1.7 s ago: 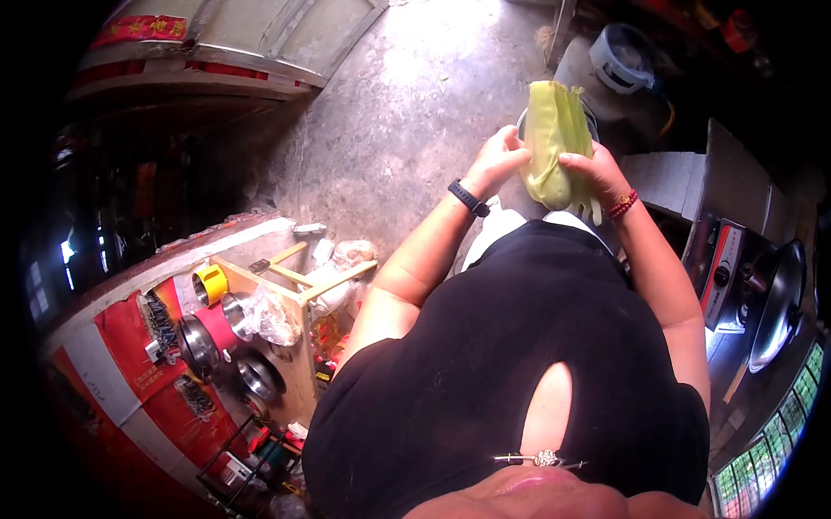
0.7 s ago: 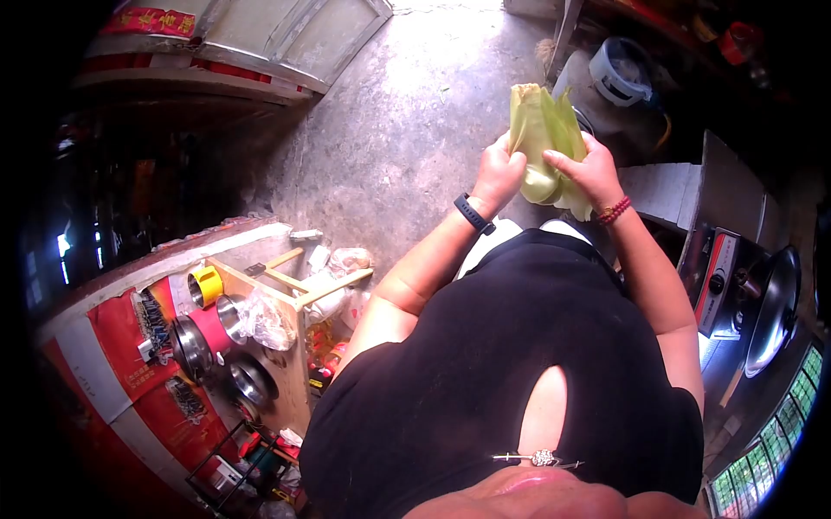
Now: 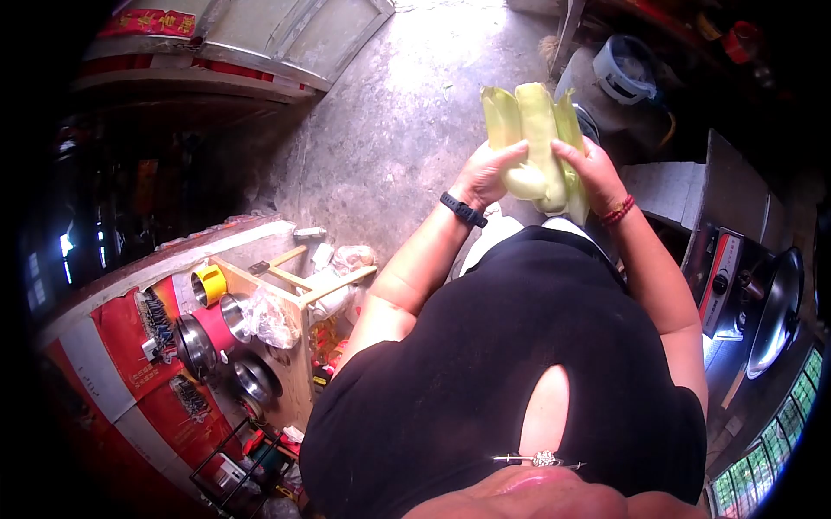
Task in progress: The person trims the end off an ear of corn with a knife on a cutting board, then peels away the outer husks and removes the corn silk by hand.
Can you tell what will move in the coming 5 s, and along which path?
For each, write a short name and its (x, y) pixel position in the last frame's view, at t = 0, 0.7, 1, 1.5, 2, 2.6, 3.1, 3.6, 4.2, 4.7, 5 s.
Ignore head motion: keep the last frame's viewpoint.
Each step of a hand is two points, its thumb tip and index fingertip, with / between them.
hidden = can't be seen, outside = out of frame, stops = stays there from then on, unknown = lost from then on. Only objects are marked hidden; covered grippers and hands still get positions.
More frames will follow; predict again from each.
left hand: (526, 146)/(533, 131) (539, 150)/(546, 138) (541, 154)/(545, 140) (535, 151)/(534, 137) (536, 153)/(535, 139) (536, 156)/(534, 140) (528, 151)/(529, 136) (527, 149)/(532, 134) (536, 160)/(531, 139) (531, 158)/(527, 139) (518, 153)/(527, 141)
right hand: (554, 145)/(551, 139) (551, 153)/(550, 139) (550, 157)/(541, 151) (553, 176)/(548, 152) (558, 181)/(548, 158) (558, 182)/(545, 160) (559, 164)/(546, 152) (560, 158)/(552, 147) (555, 167)/(556, 144) (557, 183)/(550, 148) (561, 178)/(557, 148)

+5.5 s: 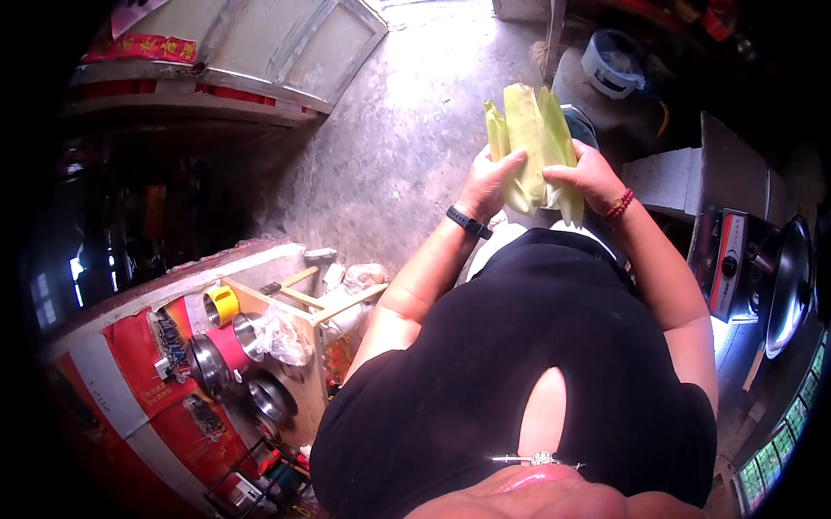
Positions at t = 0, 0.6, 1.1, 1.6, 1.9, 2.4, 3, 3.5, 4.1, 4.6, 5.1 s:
ear of corn: (526, 143) (523, 140) (514, 134) (482, 133) (490, 134) (513, 134) (546, 138) (554, 138) (546, 148) (558, 146) (554, 143)
left hand: (520, 151)/(524, 138) (524, 149)/(522, 134) (514, 144)/(508, 128) (481, 140)/(476, 124) (489, 143)/(481, 122) (512, 138)/(508, 123) (552, 145)/(542, 127) (556, 143)/(549, 125) (532, 146)/(544, 140) (548, 151)/(551, 139) (567, 154)/(559, 139)
right hand: (545, 171)/(543, 148) (547, 162)/(542, 144) (536, 156)/(533, 139) (501, 162)/(501, 145) (506, 171)/(509, 157) (543, 169)/(539, 151) (564, 170)/(557, 162) (578, 168)/(568, 155) (587, 170)/(568, 158) (570, 171)/(560, 156) (576, 166)/(571, 158)

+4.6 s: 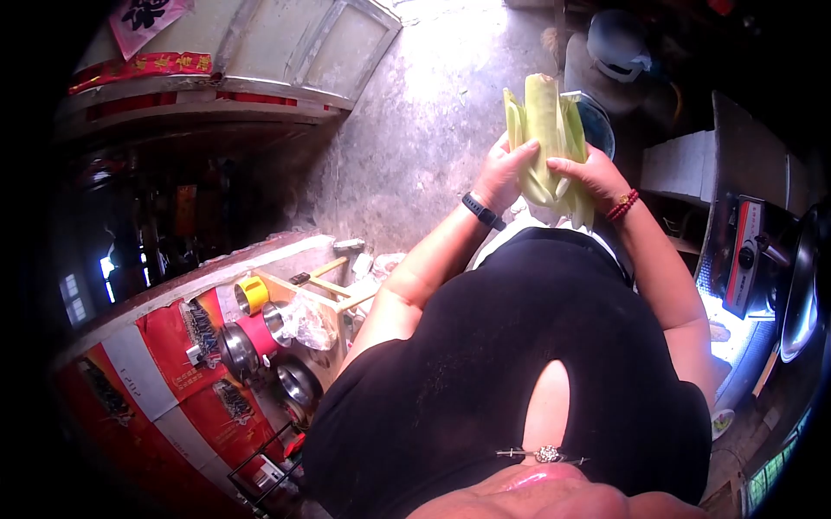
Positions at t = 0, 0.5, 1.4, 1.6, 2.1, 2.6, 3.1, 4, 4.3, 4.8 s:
ear of corn: (544, 134) (538, 132) (547, 138) (547, 138) (534, 139) (528, 143) (550, 141) (627, 277) (624, 286) (616, 298)
bunch of green corn husks: hidden hidden hidden hidden (584, 147) (578, 148) (589, 171) (648, 340) (670, 409) (670, 424)
left hand: (532, 140)/(538, 128) (549, 142)/(545, 127) (541, 148)/(547, 126) (543, 149)/(544, 124) (544, 146)/(551, 133) (533, 148)/(546, 134) (563, 159)/(554, 130) (629, 264)/(645, 273) (629, 280)/(635, 285) (620, 297)/(630, 285)
right hand: (553, 158)/(549, 144) (561, 153)/(559, 146) (573, 152)/(559, 145) (573, 154)/(560, 144) (578, 149)/(568, 133) (579, 154)/(569, 140) (573, 168)/(554, 163) (638, 335)/(656, 319) (672, 401)/(683, 404) (669, 408)/(676, 429)

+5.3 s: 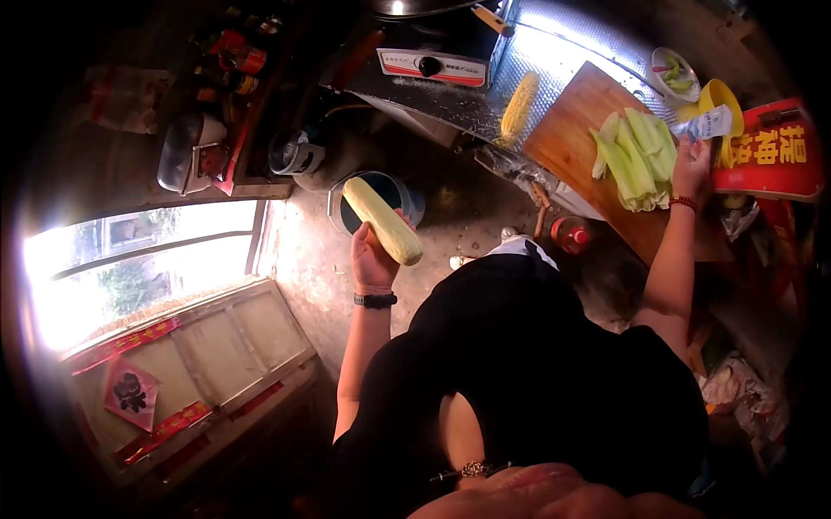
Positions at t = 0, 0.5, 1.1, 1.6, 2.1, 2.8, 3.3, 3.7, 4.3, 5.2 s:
ear of corn: (382, 222) (356, 231) (308, 277) (298, 282) (295, 268) (288, 267) (294, 264) (304, 260) (306, 257) (304, 244)
left hand: (364, 225)/(387, 207) (345, 239)/(356, 219) (303, 281)/(308, 264) (290, 287)/(298, 268) (288, 272)/(297, 256) (284, 268)/(291, 257) (292, 273)/(295, 256) (314, 269)/(310, 253) (320, 268)/(314, 254) (324, 267)/(320, 273)
right hand: (681, 135)/(696, 138) (442, 182)/(439, 176) (311, 287)/(310, 267) (300, 286)/(304, 270) (314, 294)/(295, 254) (284, 265)/(300, 267) (294, 265)/(304, 263) (300, 269)/(311, 259) (304, 272)/(312, 251) (307, 261)/(314, 240)

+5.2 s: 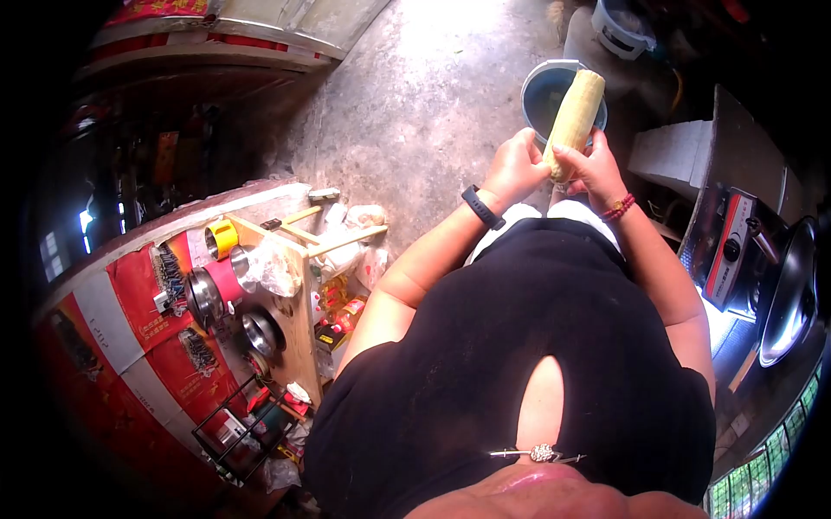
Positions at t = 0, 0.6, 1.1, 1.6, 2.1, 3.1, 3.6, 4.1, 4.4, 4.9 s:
ear of corn: (573, 125) (578, 127) (574, 125) (570, 136) (558, 136) (556, 143) (558, 135) (547, 139) (535, 135) (516, 127)
left hand: (545, 161)/(535, 154) (548, 162)/(537, 155) (545, 162)/(539, 139) (539, 158)/(539, 153) (544, 135)/(537, 136) (538, 120)/(556, 114) (534, 119)/(550, 106) (536, 123)/(554, 120) (518, 111)/(547, 114) (506, 108)/(522, 108)
right hand: (558, 146)/(574, 130) (570, 134)/(571, 134) (560, 138)/(570, 135) (569, 139)/(560, 146) (550, 162)/(557, 140) (557, 165)/(548, 133) (562, 132)/(562, 124) (561, 119)/(543, 134) (559, 122)/(545, 128) (552, 157)/(551, 160)

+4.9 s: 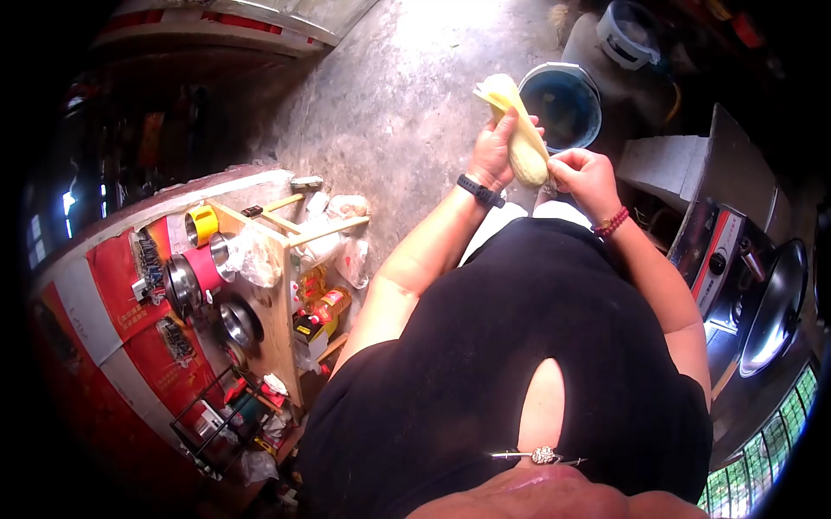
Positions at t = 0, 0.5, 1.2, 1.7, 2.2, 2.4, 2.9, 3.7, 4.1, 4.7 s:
ear of corn: (517, 130) (524, 130) (519, 127) (519, 130) (523, 133) (526, 135) (536, 139) (537, 148) (540, 146) (530, 146)
left hand: (509, 109)/(523, 110) (514, 106)/(529, 110) (507, 103)/(523, 110) (507, 106)/(524, 110) (526, 114)/(520, 112) (515, 110)/(524, 113) (519, 118)/(527, 109) (515, 124)/(543, 116) (528, 132)/(535, 116) (515, 130)/(536, 127)
right hand: (551, 163)/(549, 166) (554, 164)/(556, 170) (549, 162)/(550, 163) (547, 167)/(552, 171) (547, 180)/(558, 181) (540, 177)/(551, 173) (551, 139)/(553, 129) (548, 110)/(546, 108) (555, 103)/(554, 97) (520, 117)/(528, 114)

